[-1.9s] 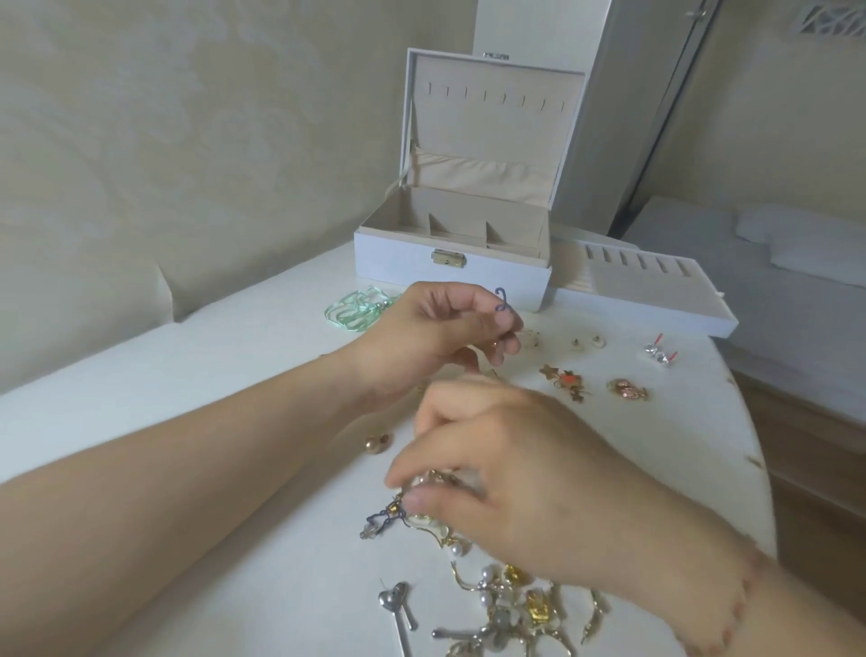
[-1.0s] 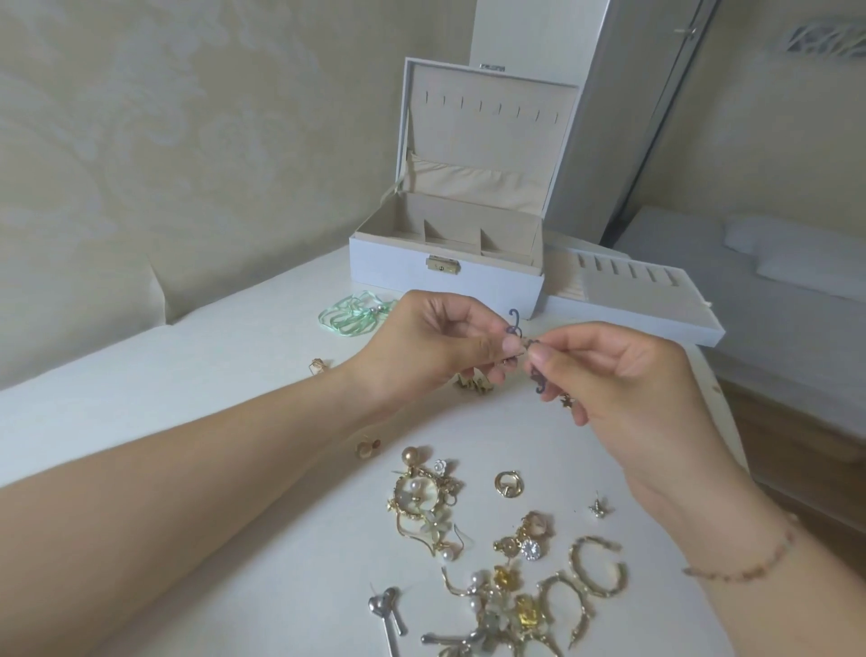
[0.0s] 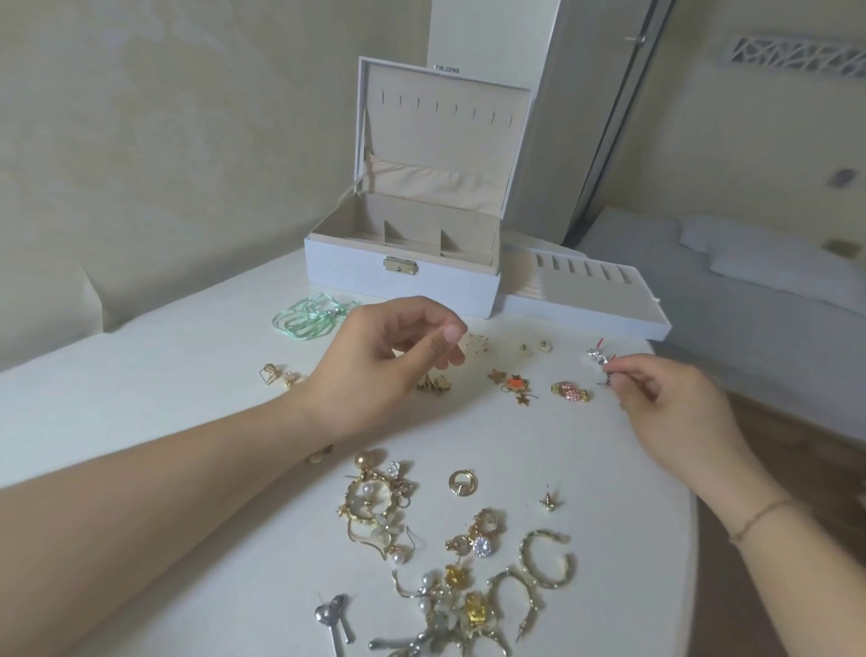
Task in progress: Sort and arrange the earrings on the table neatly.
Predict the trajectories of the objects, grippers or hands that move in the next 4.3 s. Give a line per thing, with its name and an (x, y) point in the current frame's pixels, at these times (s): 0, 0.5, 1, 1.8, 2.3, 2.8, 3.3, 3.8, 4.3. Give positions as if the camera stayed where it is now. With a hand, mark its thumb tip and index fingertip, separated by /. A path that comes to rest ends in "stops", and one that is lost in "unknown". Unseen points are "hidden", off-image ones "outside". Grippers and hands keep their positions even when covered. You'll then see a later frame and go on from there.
dark purple hook earring: (608, 371) (612, 381) (616, 391) stops
dark purple hook earring: (609, 375) (616, 386) (623, 397) stops
textured gold hoop earring: (547, 558) (547, 558) (529, 500) (404, 255) (433, 357) (433, 394) (407, 355) (369, 382) (291, 401)
textured gold hoop earring: (367, 500) (367, 500) (367, 500) (369, 500) (436, 419) (456, 391) (415, 358) (373, 385) (296, 405)
wavy gold wire earring: (365, 538) (365, 538) (365, 538) (365, 538) (444, 423) (458, 417) (469, 412) (469, 412) hidden
left hand: (460, 327)/(463, 338) (460, 355)/(464, 363) (486, 437)/(513, 404) (399, 239)/(399, 267) (442, 344)/(432, 360) (439, 381)/(439, 386) (405, 347)/(403, 361) (374, 376)/(370, 388) (303, 429)/(319, 410)
right hand: (617, 381)/(600, 374) (589, 419)/(584, 401) (546, 511)/(540, 517) (383, 515)/(365, 509) (447, 394)/(435, 407) (468, 369)/(463, 370) (494, 402)/(451, 387) (473, 425)/(417, 389) (476, 444)/(413, 404)

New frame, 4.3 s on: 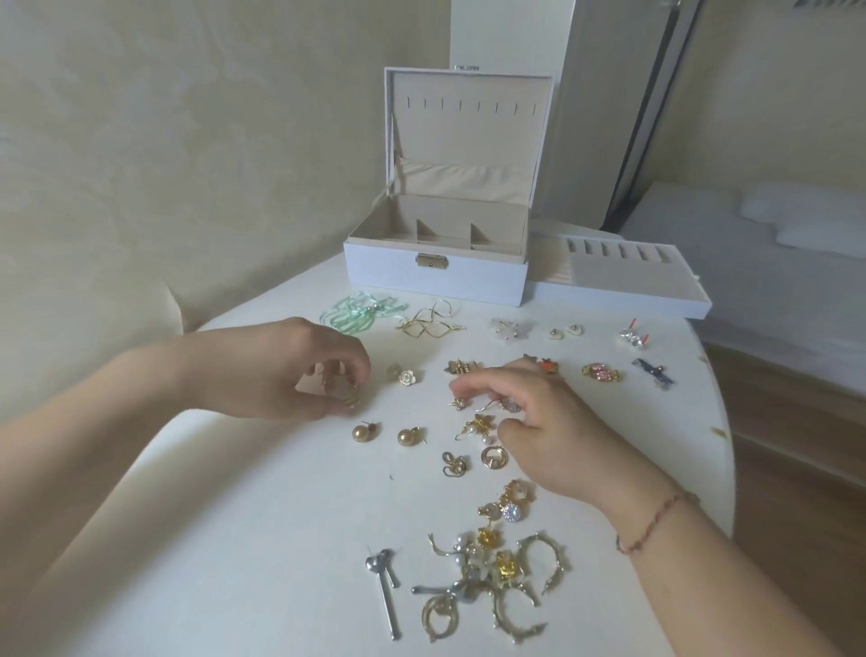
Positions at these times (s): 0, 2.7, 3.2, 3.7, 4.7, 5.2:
wavy gold wire earring: hidden (409, 417) (406, 438) stops
right hand: (507, 422)/(445, 385) (414, 388)/(394, 394) (454, 507)/(433, 502) (439, 544)/(437, 537) (405, 388)/(401, 402) (467, 482)/(445, 485)

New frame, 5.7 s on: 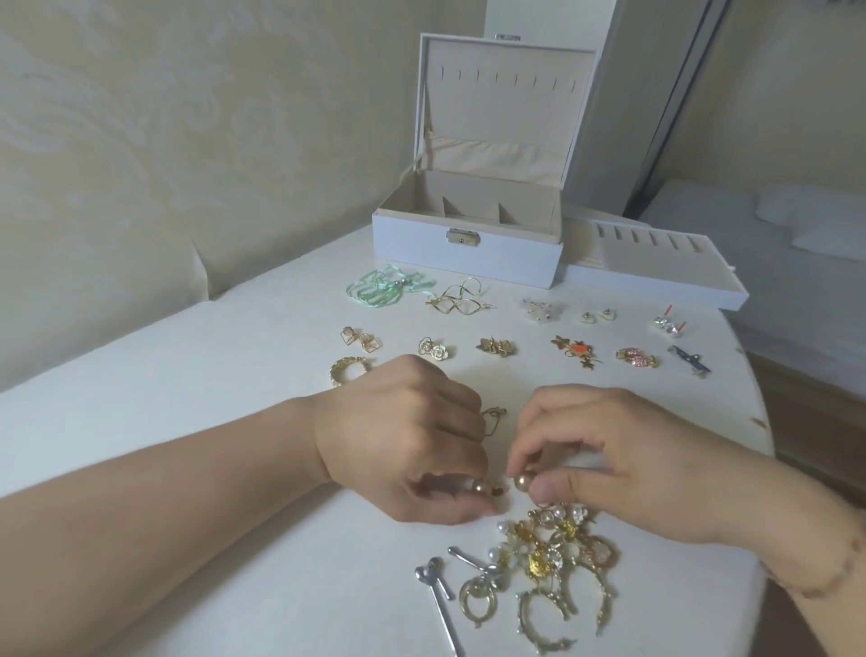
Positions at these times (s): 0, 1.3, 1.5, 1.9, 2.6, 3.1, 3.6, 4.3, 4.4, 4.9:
gold pearl stud earring: (483, 489) (561, 355) (548, 340) (526, 387) (549, 403) stops
gold pearl stud earring: (525, 481) (562, 337) (552, 321) (538, 381) (566, 407) stops
small gold stud earring: hidden (620, 475) (620, 475) (620, 475) (620, 475) (620, 475) (620, 475) (631, 461) (640, 467) (632, 503)
small gold hook earring: hidden (572, 406) (572, 406) (575, 407) (580, 409) (605, 394) (530, 376) (523, 370) (531, 377) (534, 398)
left hand: (487, 502)/(470, 476) (482, 395)/(476, 383) (501, 408)/(496, 386) (473, 400)/(479, 397) (505, 420)/(521, 390) (500, 393)/(512, 372) (528, 388)/(541, 382) (510, 367)/(520, 401) (515, 377)/(525, 406) (520, 401)/(519, 427)
right hand: (521, 492)/(506, 476) (566, 344)/(554, 327) (554, 331)/(545, 312) (523, 395)/(512, 382) (574, 426)/(562, 404) (608, 389)/(603, 387) (534, 372)/(523, 363) (627, 474)/(624, 471) (635, 484)/(631, 479) (663, 529)/(606, 479)

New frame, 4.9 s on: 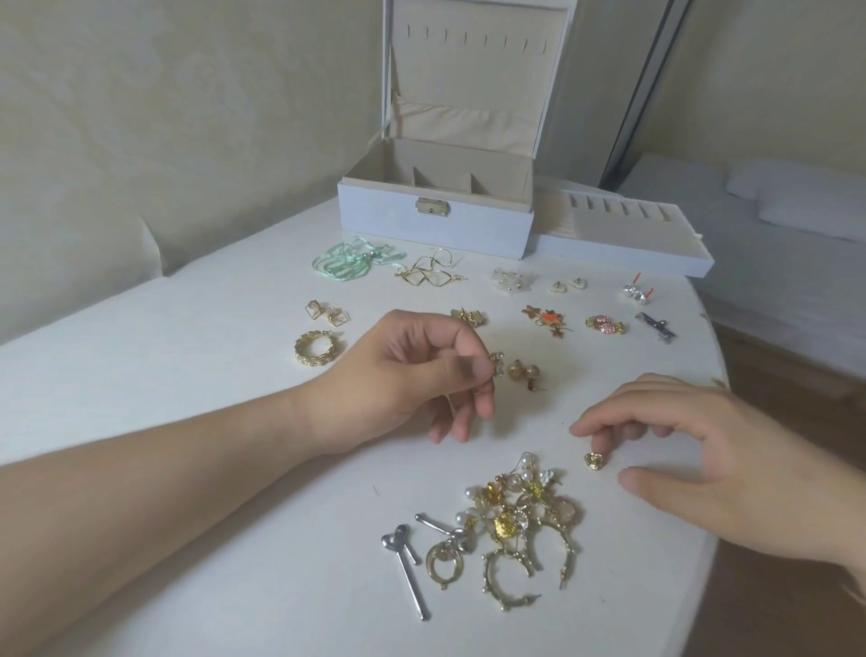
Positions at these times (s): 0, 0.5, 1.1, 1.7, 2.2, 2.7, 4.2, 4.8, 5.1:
silver heart bar earring: (453, 534) (453, 534) (453, 534) (453, 534) (453, 534) (453, 534) (453, 534) (453, 534) (461, 491)
gold flower pearl drop earring: (532, 480) (532, 480) (532, 480) (532, 480) (532, 480) (521, 480) (471, 390) (458, 369) (469, 376)
gold flower pearl drop earring: (474, 512) (474, 512) (474, 512) (474, 512) (474, 512) (474, 512) (474, 512) (474, 522) (504, 377)
gold star stud earring: (551, 477) (549, 479) (547, 481) (568, 408) (582, 361) (592, 367) stops
small gold hook earring: (497, 362) (502, 366) (496, 418) (497, 424) (484, 414) (488, 410) hidden hidden hidden
left hand: (487, 368)/(485, 393) (490, 373)/(493, 389) (488, 403)/(466, 432) (484, 409)/(459, 434) (474, 398)/(454, 425) (480, 394)/(458, 423) (495, 363)/(509, 379) (478, 346)/(490, 361) (485, 352)/(508, 365)
right hand: (626, 487)/(571, 441) (526, 495)/(500, 483) (546, 492)/(539, 483) (596, 449)/(587, 459) (587, 366)/(581, 362) (518, 464)/(512, 466) (509, 354)/(511, 355) (470, 550)/(477, 518) (485, 375)/(503, 358)

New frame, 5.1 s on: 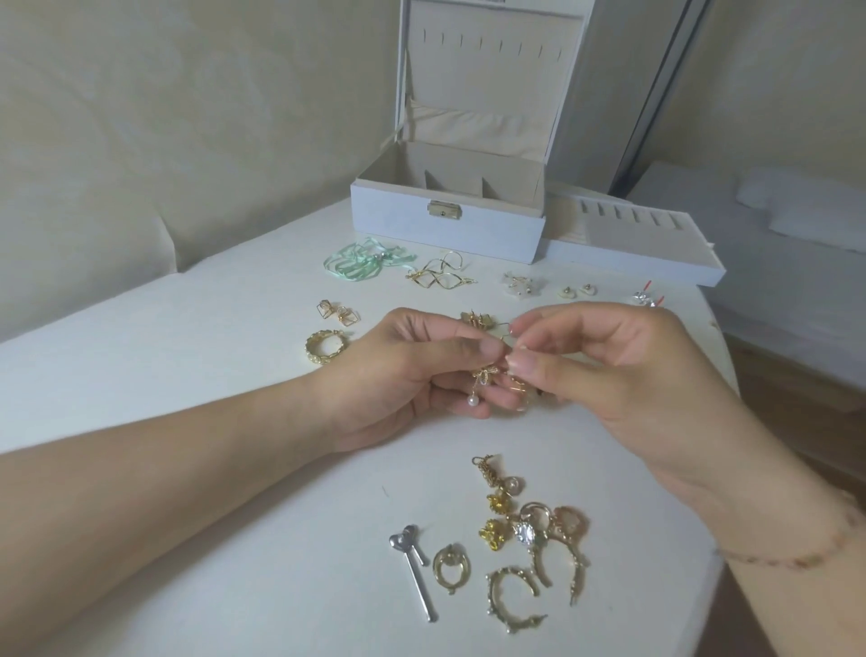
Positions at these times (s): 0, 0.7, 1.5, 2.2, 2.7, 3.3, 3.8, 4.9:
silver heart bar earring: (406, 547) (406, 547) (406, 547) (406, 547) (406, 547) (406, 547) (406, 547) (388, 554)
silver heart bar earring: (470, 495) (487, 404) (500, 368) (493, 370) (491, 373) (501, 393) (502, 396) (489, 400)
gold flower pearl drop earring: (482, 378) (480, 377) (536, 351) (530, 425) (584, 404) (662, 371) (635, 377) (643, 377)
gold flower pearl drop earring: (516, 381) (498, 373) (528, 350) (528, 433) (576, 414) (662, 378) (630, 373) (636, 372)
left hand: (496, 355)/(520, 368) (498, 351)/(513, 376) (498, 392)/(523, 357) (495, 386)/(499, 356) (497, 390)/(503, 362) (506, 413)/(515, 385) (499, 420)/(514, 390) (473, 424)/(494, 400)
right hand: (498, 378)/(515, 362) (500, 334)/(489, 303) (561, 316)/(525, 301) (536, 397)/(522, 385) (607, 369)/(585, 348) (669, 343)/(654, 330) (645, 339)/(632, 340) (407, 554)/(433, 546)

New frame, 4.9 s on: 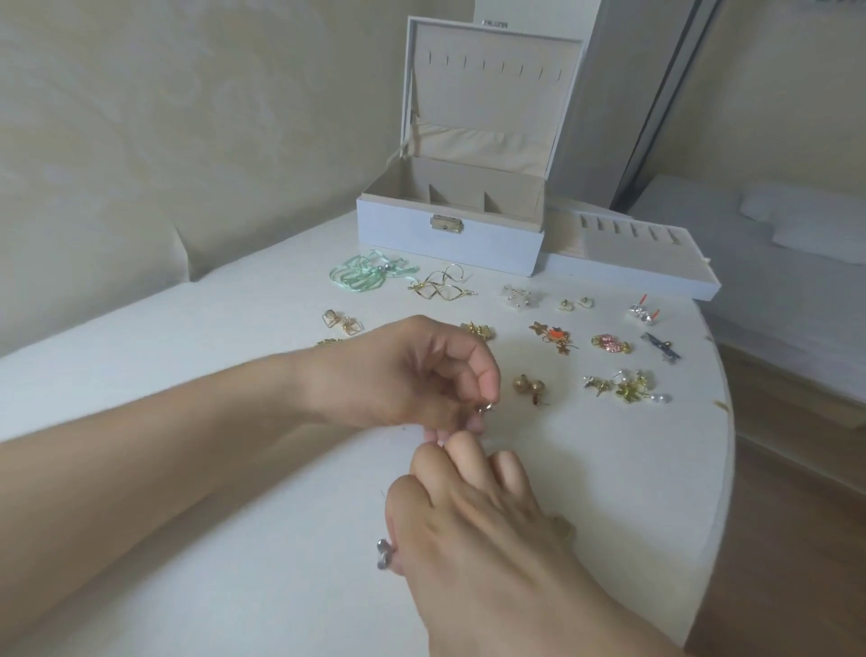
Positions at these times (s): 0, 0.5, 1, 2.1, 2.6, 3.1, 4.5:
silver heart bar earring: (386, 554) (429, 370) (322, 397) hidden hidden hidden hidden
silver heart bar earring: (484, 408) (391, 415) (299, 422) stops
gold ring earring: (445, 567) (445, 567) (445, 567) (445, 567) (445, 524) (445, 487) (438, 488)
gold ring earring: (528, 522) (528, 522) (528, 522) (528, 522) (528, 522) (528, 522) (561, 536)
small rose gold beaded hoop: (558, 526) (558, 526) hidden hidden (561, 563) (576, 574) (576, 574)
right hand: (404, 554)/(428, 548) (435, 362)/(437, 371) (324, 389)/(324, 387) unknown

